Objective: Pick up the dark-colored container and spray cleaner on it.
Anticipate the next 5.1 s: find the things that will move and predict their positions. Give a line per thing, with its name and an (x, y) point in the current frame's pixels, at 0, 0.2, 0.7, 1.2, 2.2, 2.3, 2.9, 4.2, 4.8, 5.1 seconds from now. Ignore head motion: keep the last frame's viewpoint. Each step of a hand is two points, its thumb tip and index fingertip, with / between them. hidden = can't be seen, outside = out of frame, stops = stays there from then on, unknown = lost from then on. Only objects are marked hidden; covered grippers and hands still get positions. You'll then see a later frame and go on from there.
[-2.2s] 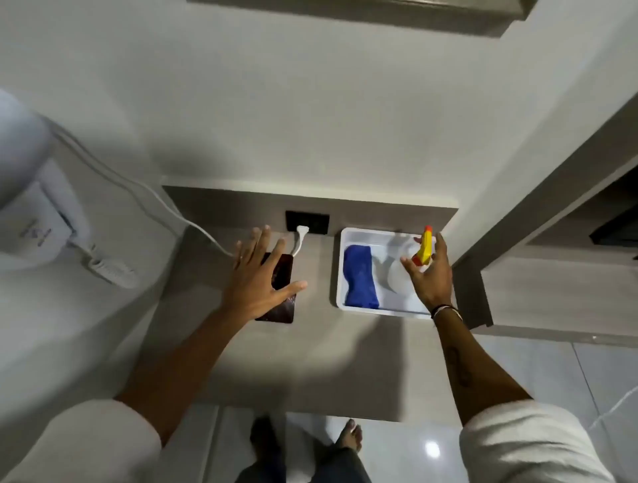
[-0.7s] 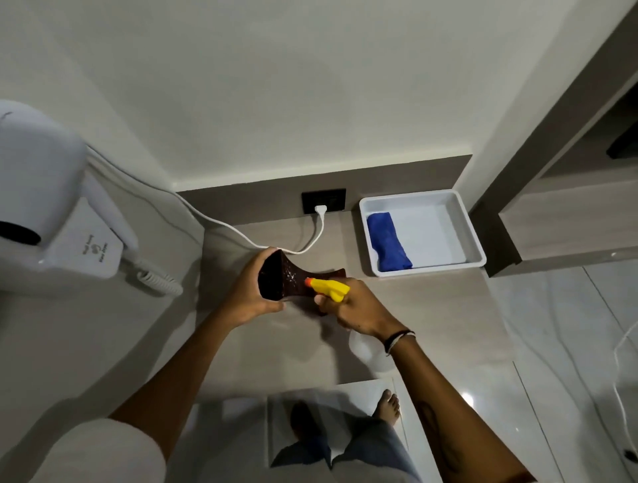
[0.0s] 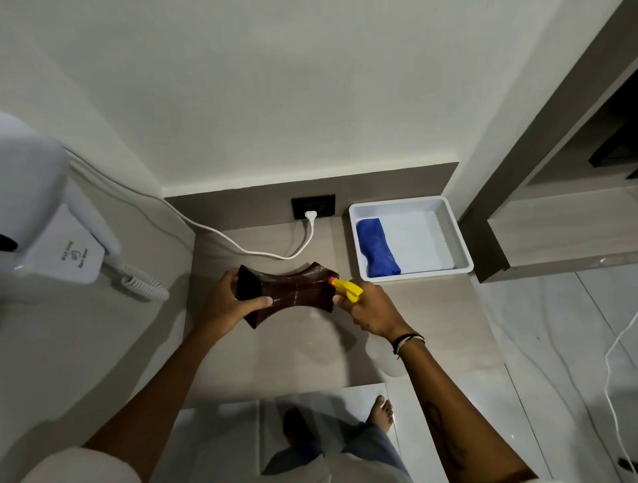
dark red hourglass-shaped container: (289, 292) (286, 292) (289, 293) (293, 292) (298, 298) (298, 299) (295, 299) (290, 300) (304, 299) (297, 292)
spray bottle with yellow trigger head: (372, 329) (370, 327) (349, 328) (355, 328) (378, 337) (377, 336) (355, 332) (354, 335) (384, 332) (413, 288)
left hand: (270, 304)/(253, 276) (266, 285)/(249, 276) (282, 318)/(259, 270) (278, 316)/(261, 266) (293, 272)/(274, 258) (290, 268)/(275, 248) (283, 315)/(272, 260) (272, 332)/(258, 293) (284, 330)/(270, 278) (299, 317)/(287, 264)
right hand: (335, 295)/(344, 300) (331, 295)/(340, 301) (305, 300)/(308, 291) (309, 302)/(317, 300) (341, 300)/(346, 301) (340, 300)/(347, 305) (312, 304)/(309, 293) (310, 309)/(312, 303) (338, 305)/(348, 305) (391, 253)/(395, 253)

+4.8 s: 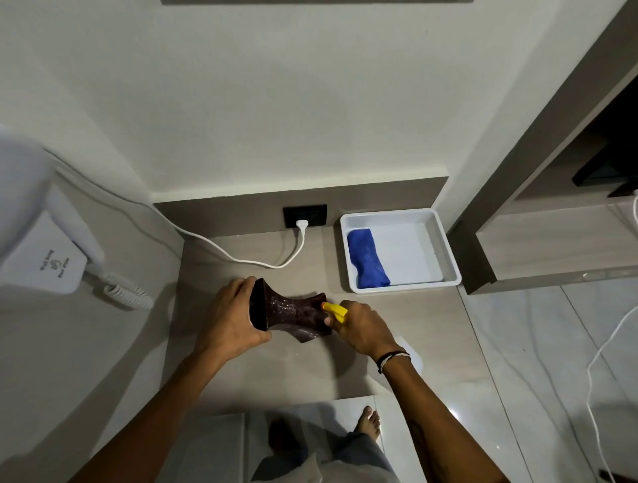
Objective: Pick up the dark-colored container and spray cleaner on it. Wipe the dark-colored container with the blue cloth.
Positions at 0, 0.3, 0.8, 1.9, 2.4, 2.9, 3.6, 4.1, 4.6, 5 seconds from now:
dark red hourglass-shaped container: (292, 311) (286, 304) (295, 299) (293, 297) (282, 316) (280, 315) (290, 314) (281, 322) (293, 318) (287, 315)
spray bottle with yellow trigger head: (372, 345) (402, 300) (412, 248) stops
blue cloth: (366, 259) (366, 259) (366, 259) (359, 252) (265, 336) (283, 332) (274, 336) (331, 338) (288, 339) (301, 336)
left hand: (272, 342)/(259, 288) (287, 328)/(277, 275) (304, 330)/(285, 277) (301, 320)/(286, 271) (267, 338)/(254, 287) (262, 343)/(253, 292) (277, 336)/(264, 286) (267, 307)/(237, 285) (274, 339)/(267, 299) (271, 344)/(260, 294)
right hand: (327, 317)/(337, 316) (381, 266)/(384, 265) (411, 229)/(423, 214) (355, 248)/(356, 233) (280, 352)/(265, 298) (301, 343)/(283, 295) (283, 357)/(279, 299) (341, 332)/(329, 299) (293, 344)/(291, 293) (293, 338)/(300, 293)

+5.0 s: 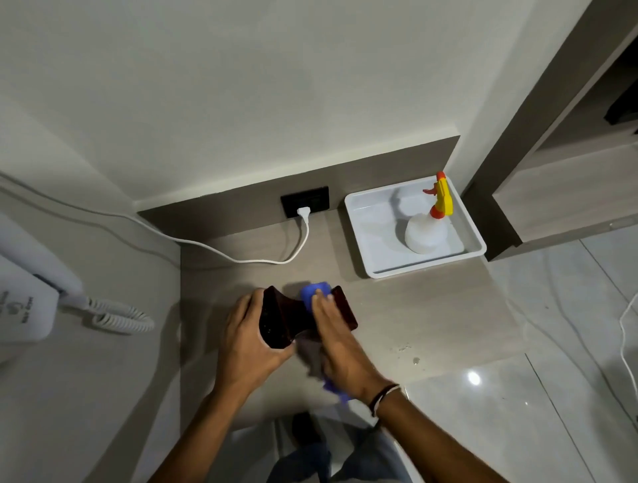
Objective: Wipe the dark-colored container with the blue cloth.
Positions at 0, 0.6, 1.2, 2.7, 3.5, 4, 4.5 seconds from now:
blue cloth: (323, 337) (281, 336) (353, 328) (280, 343) (347, 313) (322, 330) (292, 339)
left hand: (291, 350)/(270, 297) (283, 356)/(260, 307) (303, 340)/(260, 274) (274, 351)/(256, 299) (293, 362)/(267, 288) (297, 338)/(271, 280) (291, 336)/(274, 289)
right hand: (315, 340)/(315, 290) (302, 362)/(283, 308) (361, 322)/(351, 293) (289, 358)/(276, 301) (359, 306)/(354, 280) (333, 330)/(330, 279) (301, 354)/(292, 294)

